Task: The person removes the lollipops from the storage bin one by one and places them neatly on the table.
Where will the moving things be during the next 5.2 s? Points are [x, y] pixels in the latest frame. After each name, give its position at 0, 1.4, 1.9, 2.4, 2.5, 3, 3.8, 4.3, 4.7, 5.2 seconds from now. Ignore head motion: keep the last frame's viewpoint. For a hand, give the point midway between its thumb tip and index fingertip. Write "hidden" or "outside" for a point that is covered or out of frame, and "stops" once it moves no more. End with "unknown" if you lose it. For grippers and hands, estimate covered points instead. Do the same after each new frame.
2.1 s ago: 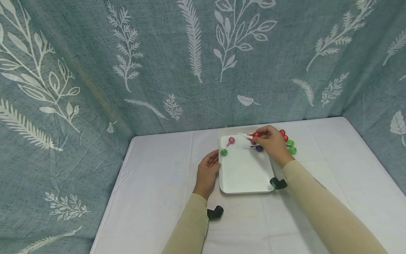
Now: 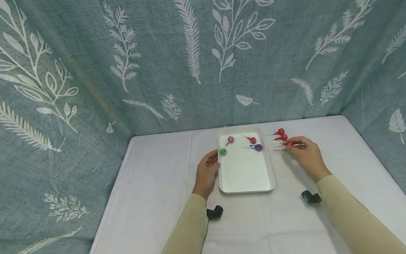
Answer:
red lollipop: [288, 145] [292, 154] [292, 154] [292, 155] [292, 156] [291, 165] [293, 161] stops
right hand: [276, 142] [282, 152] [283, 152] [282, 152] [282, 153] [282, 159] [285, 153] [283, 150] [277, 146] [262, 146]

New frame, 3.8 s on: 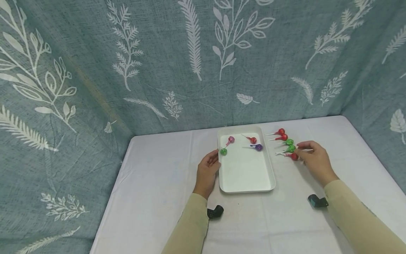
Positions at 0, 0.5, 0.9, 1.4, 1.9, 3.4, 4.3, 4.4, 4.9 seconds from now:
right hand: [285, 147] [283, 144] [278, 140] [262, 141] [248, 143] [231, 135] [221, 138] [221, 139] [217, 147]

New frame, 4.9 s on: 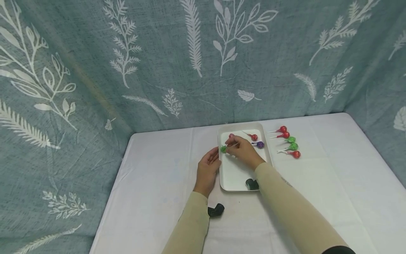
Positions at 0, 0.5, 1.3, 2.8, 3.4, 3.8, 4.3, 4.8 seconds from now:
green lollipop: [224, 150] [224, 150] [225, 152] [230, 142] [238, 138] [241, 137] [247, 137] [252, 137]
right hand: [218, 146] [217, 149] [217, 152] [219, 141] [229, 137] [232, 136] [239, 136] [243, 136]

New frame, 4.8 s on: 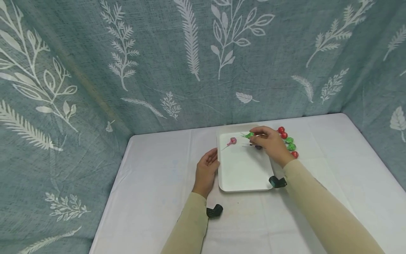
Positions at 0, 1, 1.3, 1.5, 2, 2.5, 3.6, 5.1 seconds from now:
green lollipop: [250, 135] [263, 136] [266, 139] [270, 140] [278, 143] [281, 146] [294, 147] [295, 158]
right hand: [241, 134] [255, 135] [258, 137] [260, 139] [268, 141] [272, 143] [284, 146] [287, 155]

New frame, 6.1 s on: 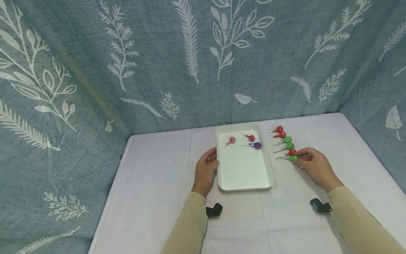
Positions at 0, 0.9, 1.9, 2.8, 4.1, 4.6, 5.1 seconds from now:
right hand: [284, 156] [279, 148] [258, 145] [236, 141] [223, 135] [223, 140] [223, 143]

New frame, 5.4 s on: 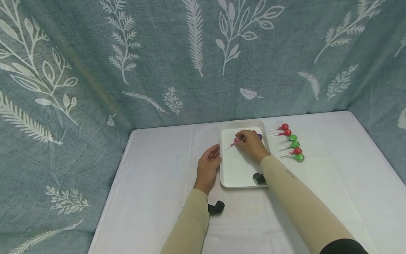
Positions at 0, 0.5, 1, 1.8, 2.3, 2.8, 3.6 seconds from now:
pink lollipop: [237, 140] [238, 138] [238, 137] [237, 136] [243, 133] [251, 131] [264, 133]
right hand: [227, 140] [229, 138] [228, 137] [228, 136] [233, 133] [240, 131] [252, 131]

